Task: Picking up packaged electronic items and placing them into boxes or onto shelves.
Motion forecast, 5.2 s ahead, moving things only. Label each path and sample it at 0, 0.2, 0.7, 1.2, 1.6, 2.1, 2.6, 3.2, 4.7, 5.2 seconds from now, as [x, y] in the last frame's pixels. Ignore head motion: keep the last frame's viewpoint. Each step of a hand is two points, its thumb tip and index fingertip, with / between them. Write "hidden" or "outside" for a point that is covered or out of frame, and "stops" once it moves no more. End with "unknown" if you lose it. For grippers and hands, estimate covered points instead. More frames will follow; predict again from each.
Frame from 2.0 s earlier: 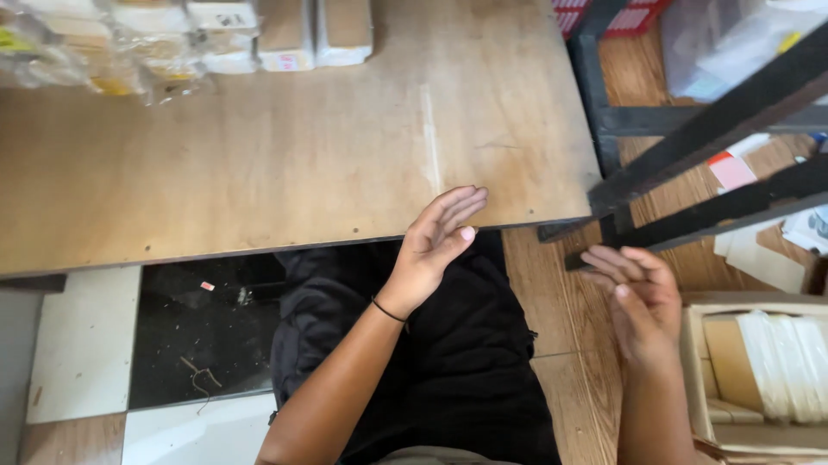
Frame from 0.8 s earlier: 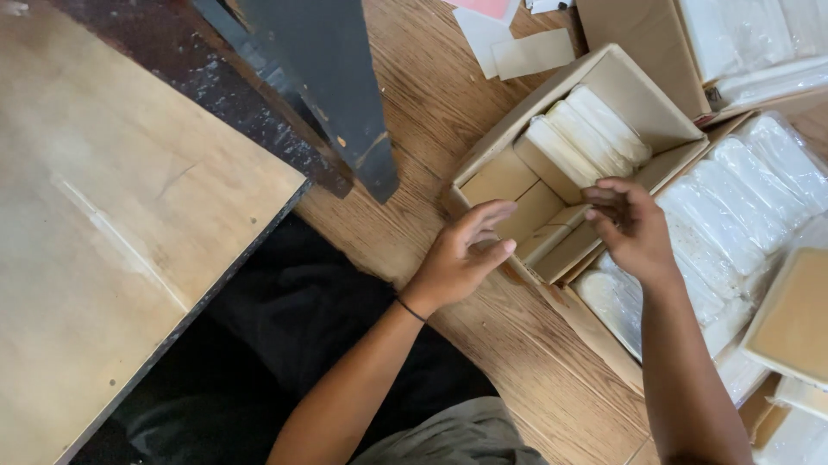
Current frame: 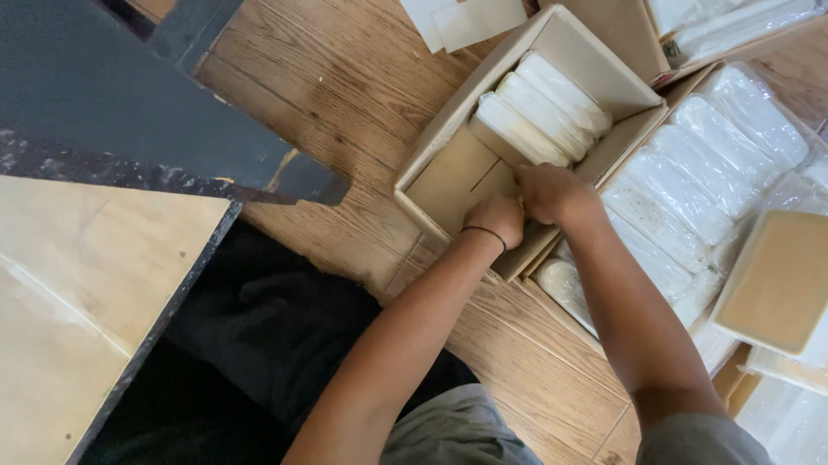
rubber-banded stack of tan screen protectors: [521, 203] [521, 199] [521, 194] [518, 185] [520, 186] [346, 309] [180, 446] outside outside outside
left hand: [516, 209]/[507, 220] [507, 209]/[503, 217] [511, 209]/[506, 217] [509, 195]/[505, 202] [494, 209]/[488, 193] [295, 319]/[280, 279] outside/[85, 422] outside outside outside
right hand: [527, 194]/[528, 191] [527, 191]/[526, 188] [530, 182]/[527, 180] [525, 167]/[529, 157] [545, 154]/[546, 142] [418, 254]/[413, 202] [243, 360]/[238, 319] [108, 431]/[108, 374] [30, 435]/[44, 389] [10, 429]/[23, 382]

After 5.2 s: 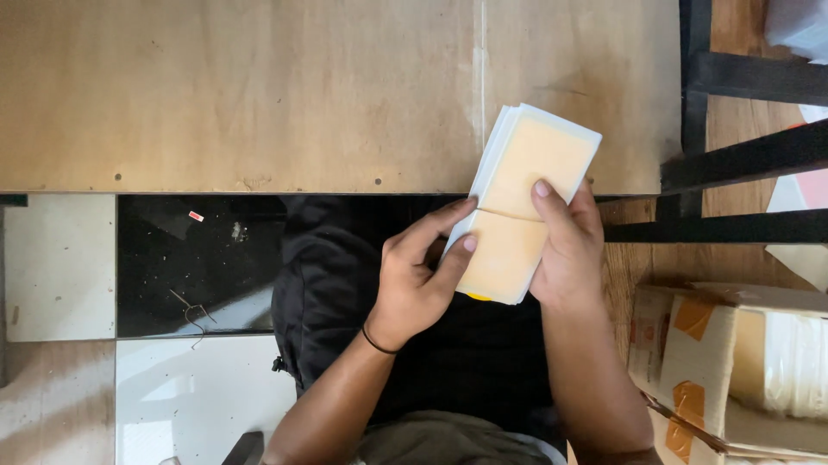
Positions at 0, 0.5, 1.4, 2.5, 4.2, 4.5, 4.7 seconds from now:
rubber-banded stack of tan screen protectors: [520, 204] [491, 211] [410, 185] [314, 43] hidden hidden hidden
left hand: [473, 244]/[473, 205] [462, 240]/[449, 194] [397, 217]/[361, 174] [313, 115]/[321, 105] unknown
right hand: [540, 190]/[550, 165] [504, 199]/[516, 168] [460, 210]/[472, 199] [375, 117]/[385, 90] unknown

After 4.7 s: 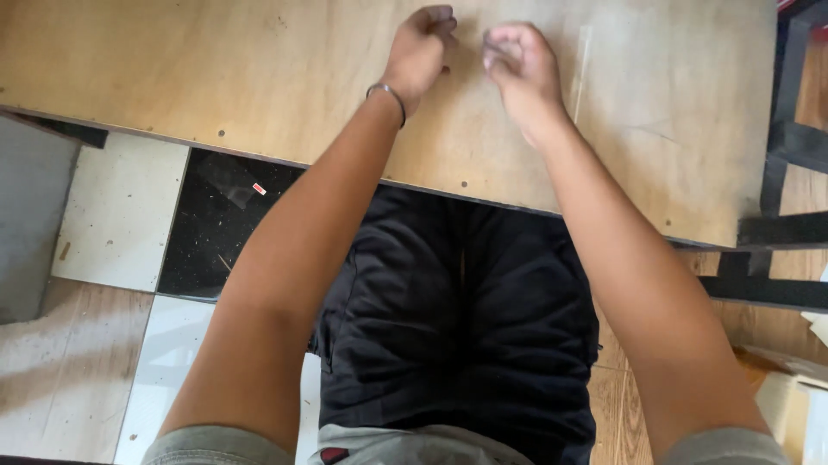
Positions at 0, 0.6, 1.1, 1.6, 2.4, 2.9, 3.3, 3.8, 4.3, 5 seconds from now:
plastic-bagged stack of tan screen protectors: [808, 438] [808, 438] [808, 438] [808, 438] [808, 438] outside [801, 378] [770, 386] [782, 395] outside
left hand: [446, 39]/[452, 13] [506, 183]/[509, 127] [609, 248]/[629, 204] [774, 394]/[799, 366] outside outside [800, 389]/[806, 388] [772, 374]/[766, 372] [798, 377]/[788, 376] outside
right hand: [490, 65]/[493, 36] [585, 240]/[599, 206] [679, 305]/[703, 279] [787, 439]/[820, 429] [817, 406]/outside [796, 404]/[804, 400] [798, 411]/[786, 405] [812, 414]/[803, 409] [801, 414]/[799, 409] outside

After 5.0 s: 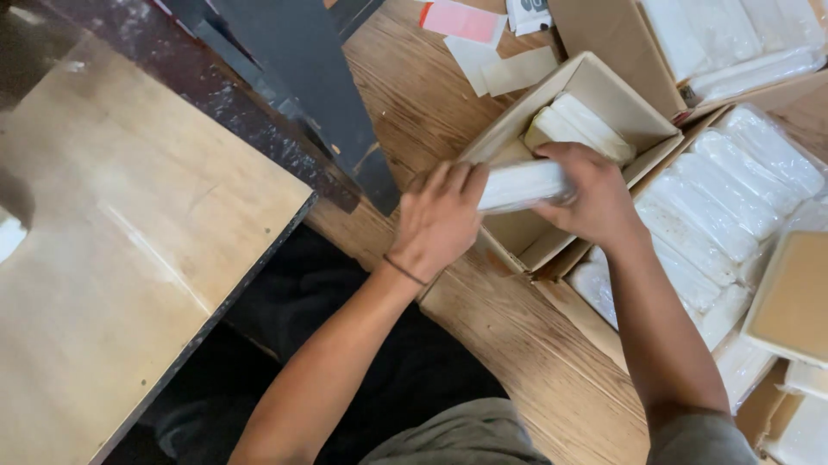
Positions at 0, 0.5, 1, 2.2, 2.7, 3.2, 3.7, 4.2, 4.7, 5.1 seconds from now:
plastic-bagged stack of tan screen protectors: [520, 186] [334, 315] [227, 370] [162, 416] [150, 440] [145, 447] [139, 450] [145, 442] [136, 441] [61, 429]
left hand: [475, 198]/[481, 173] [312, 368]/[287, 335] [193, 432]/[193, 402] [113, 446]/[96, 416] [83, 450]/[58, 437] outside outside outside/[40, 440] outside/[90, 444] outside
right hand: [529, 203]/[539, 151] [387, 275]/[386, 242] [235, 383]/[233, 347] [124, 407]/[133, 359] [112, 415]/[105, 361] [135, 408]/[113, 382] [118, 432]/[109, 369] [125, 452]/[99, 392] outside/[70, 428] [99, 432]/[90, 372]

